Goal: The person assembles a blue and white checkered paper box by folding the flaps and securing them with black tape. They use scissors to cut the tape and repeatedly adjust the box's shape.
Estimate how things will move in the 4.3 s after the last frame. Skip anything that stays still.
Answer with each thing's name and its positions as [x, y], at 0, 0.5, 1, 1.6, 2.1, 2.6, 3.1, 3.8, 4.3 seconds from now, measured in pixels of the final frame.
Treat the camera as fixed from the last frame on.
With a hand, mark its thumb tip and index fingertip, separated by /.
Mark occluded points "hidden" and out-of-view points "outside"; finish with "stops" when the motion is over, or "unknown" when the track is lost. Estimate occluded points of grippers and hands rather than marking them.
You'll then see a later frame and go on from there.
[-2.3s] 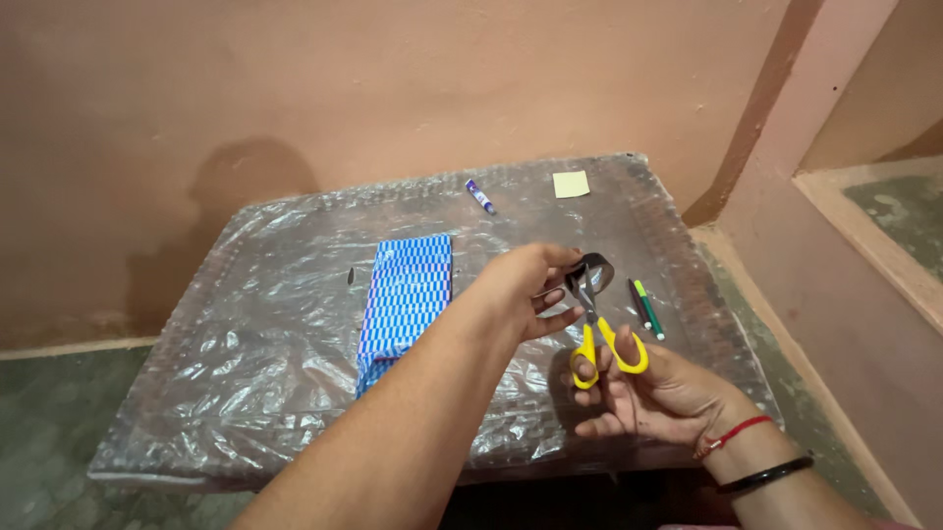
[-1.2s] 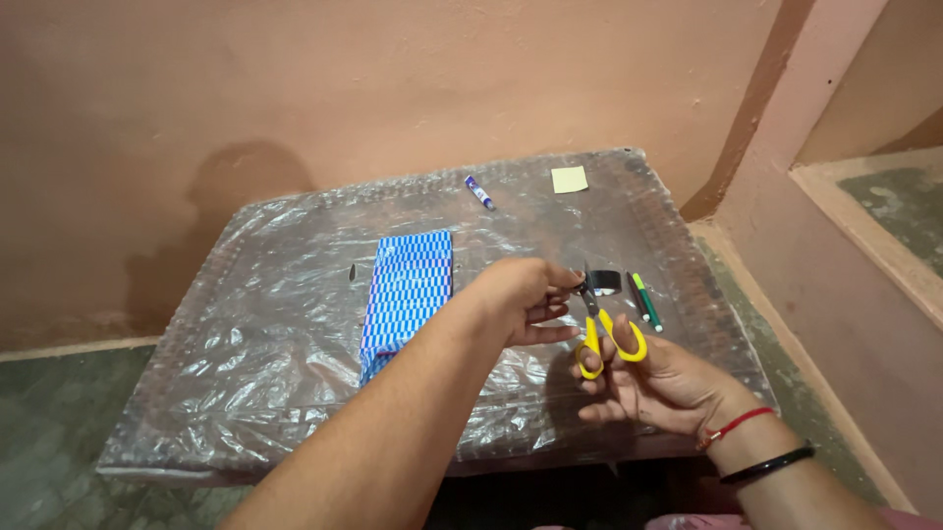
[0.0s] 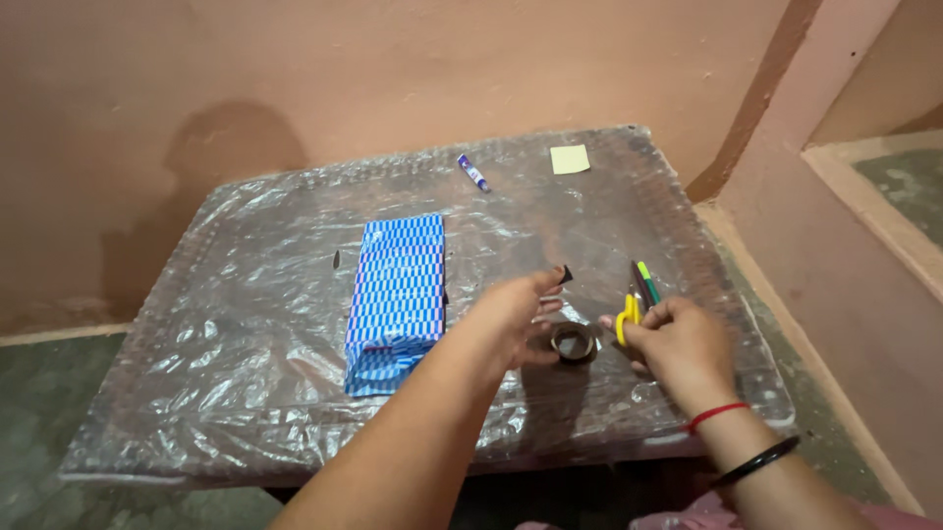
blue and white checkered paper box: [396, 299] [396, 299] [396, 299] [396, 299] [396, 299] [417, 298] [418, 304] [387, 237] [411, 264]
yellow-handled scissors: [632, 309] [627, 325] [638, 321] [651, 316] stops
small piece of black tape: [566, 274] [575, 280] [557, 275] [390, 295] [371, 313] [387, 302] [402, 302] [359, 264] [382, 300]
left hand: [559, 274]/[562, 292] [569, 279]/[572, 285] [551, 275]/[556, 283] [383, 293]/[398, 301] [360, 311]/[359, 297] [375, 301]/[368, 291] [393, 300]/[391, 307] [355, 265]/[330, 215] [383, 299]/[345, 227]
right hand: [608, 322]/[642, 342] [621, 331]/[631, 330] [621, 307]/[620, 296] [524, 314]/[521, 303] [489, 290]/[506, 263] [476, 278]/[492, 263] [471, 271]/[473, 277] [454, 235]/[453, 213] [489, 258]/[496, 235]

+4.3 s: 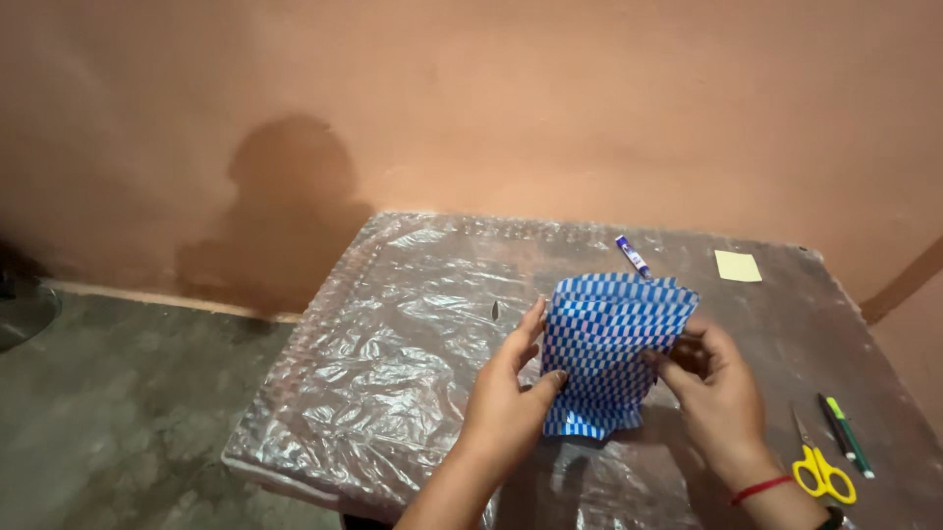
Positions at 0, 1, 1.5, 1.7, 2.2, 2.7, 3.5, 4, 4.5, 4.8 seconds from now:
blue and white checkered paper box: [607, 353] [615, 352] [609, 355] [609, 355] [609, 355] [607, 360] [607, 359] [604, 364] [607, 367] [593, 367]
small piece of black tape: [561, 378] [578, 390] [571, 388] [573, 389] [580, 376] [577, 371] [573, 331] [569, 331] [573, 378] [560, 329]
left hand: [562, 378]/[538, 299] [573, 391]/[555, 312] [571, 386]/[547, 321] [572, 388]/[560, 322] [577, 372]/[571, 321] [574, 370]/[574, 339] [572, 328]/[567, 328] [568, 329]/[557, 324] [578, 378]/[573, 359] [558, 329]/[556, 325]
right hand: [653, 357]/[665, 335] [667, 352]/[684, 325] [673, 348]/[675, 325] [668, 349]/[669, 329] [665, 350]/[664, 338] [662, 345]/[660, 342] [663, 342]/[656, 342] [666, 340]/[663, 336] [671, 340]/[674, 322] [656, 357]/[646, 335]

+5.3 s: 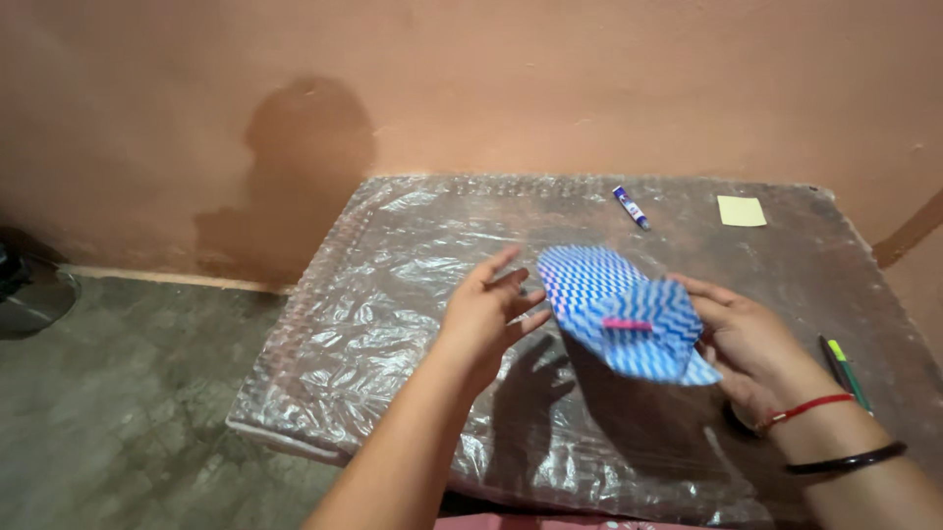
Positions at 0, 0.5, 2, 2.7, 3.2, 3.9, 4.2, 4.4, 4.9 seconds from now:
blue and white checkered paper box: [619, 314] [617, 298] [582, 347] [600, 339] [603, 326] [601, 328] [598, 327] [598, 333] [595, 335]
small piece of black tape: [566, 290] [581, 306] hidden [551, 317] [538, 318] hidden hidden hidden hidden
left hand: [521, 292]/[513, 246] [576, 305]/[583, 286] [544, 344]/[562, 325] [545, 320]/[547, 307] [535, 317]/[530, 309] [535, 319]/[533, 306] [541, 326]/[539, 303] [546, 331]/[551, 308] [550, 332]/[552, 315]
right hand: [682, 297]/[665, 282] [701, 291]/[677, 303] [620, 315]/[649, 301] [692, 271]/[693, 278] [686, 322]/[693, 293] [678, 314]/[679, 292] [674, 318]/[673, 294] [676, 317]/[672, 297] [668, 317]/[663, 300]

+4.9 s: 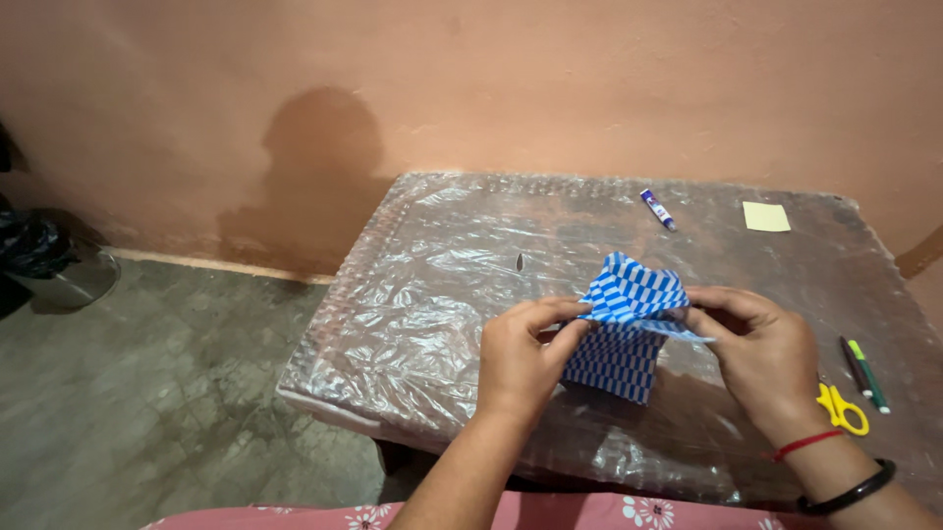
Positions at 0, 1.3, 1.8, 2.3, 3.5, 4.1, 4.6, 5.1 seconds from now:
blue and white checkered paper box: [623, 327] [623, 333] [622, 338] [620, 344] [636, 356] [629, 370] [628, 366] [602, 180]
left hand: [584, 321]/[586, 305] [597, 316]/[575, 325] [592, 320]/[575, 329] [587, 329]/[578, 330] [609, 365]/[630, 336] [586, 360]/[609, 356] [587, 356]/[612, 350] [591, 227]/[606, 198]
right hand: [691, 313]/[686, 298] [671, 315]/[683, 287] [675, 305]/[671, 306] [664, 304]/[660, 315] [661, 322]/[658, 327] [678, 315]/[675, 320] [653, 362]/[628, 333] [653, 229]/[628, 197]

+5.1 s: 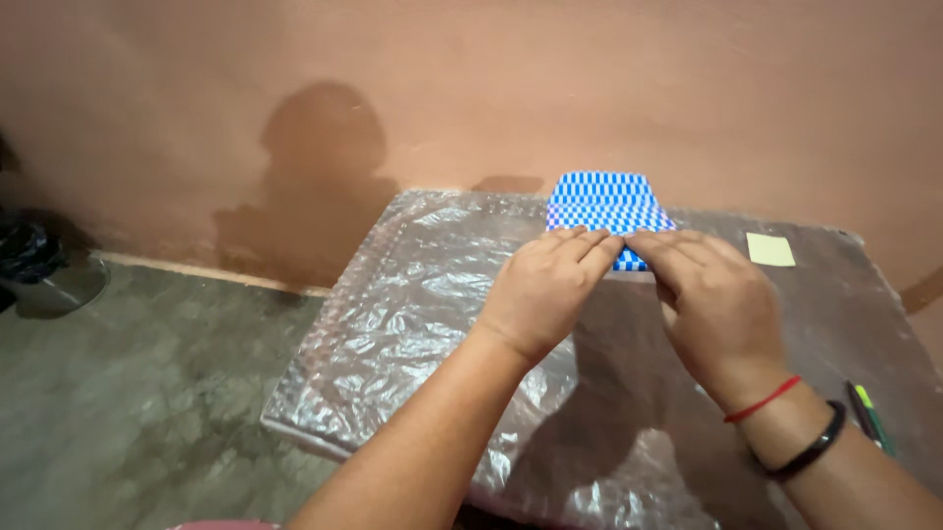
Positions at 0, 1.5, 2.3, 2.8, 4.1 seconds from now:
blue and white checkered paper box: [607, 221] [574, 339] stops
small piece of black tape: hidden hidden hidden [620, 407] [623, 381]
left hand: [593, 269]/[611, 239] [563, 413]/[565, 385] [580, 426]/[578, 380] [619, 406]/[587, 383] [619, 383]/[579, 378]
right hand: [658, 276]/[633, 241] [616, 420]/[587, 376] [626, 416]/[594, 379] [625, 380]/[613, 369] [645, 375]/[622, 382]

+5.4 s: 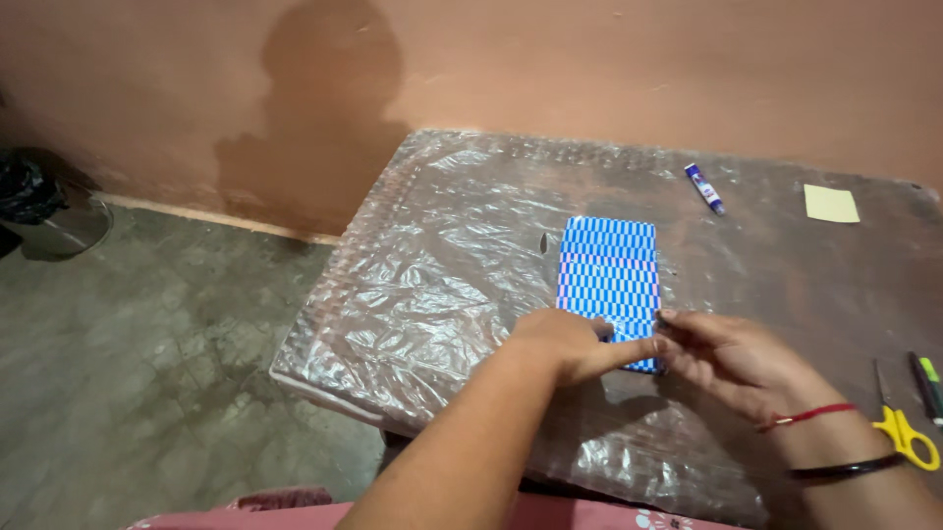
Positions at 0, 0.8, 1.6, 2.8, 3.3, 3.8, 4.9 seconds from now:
small piece of black tape: [660, 319] [652, 301] hidden [620, 321] stops
left hand: [660, 353]/[604, 331] [599, 387]/[611, 329] [592, 386]/[606, 339] [592, 384]/[597, 346] [594, 384]/[598, 344] [589, 382]/[596, 346] [584, 290]/[591, 264]
right hand: [683, 316]/[664, 323] [666, 299]/[676, 303] [617, 326]/[632, 328] [671, 349]/[646, 311] [641, 363]/[623, 320] [651, 361]/[622, 316] [726, 330]/[705, 299]

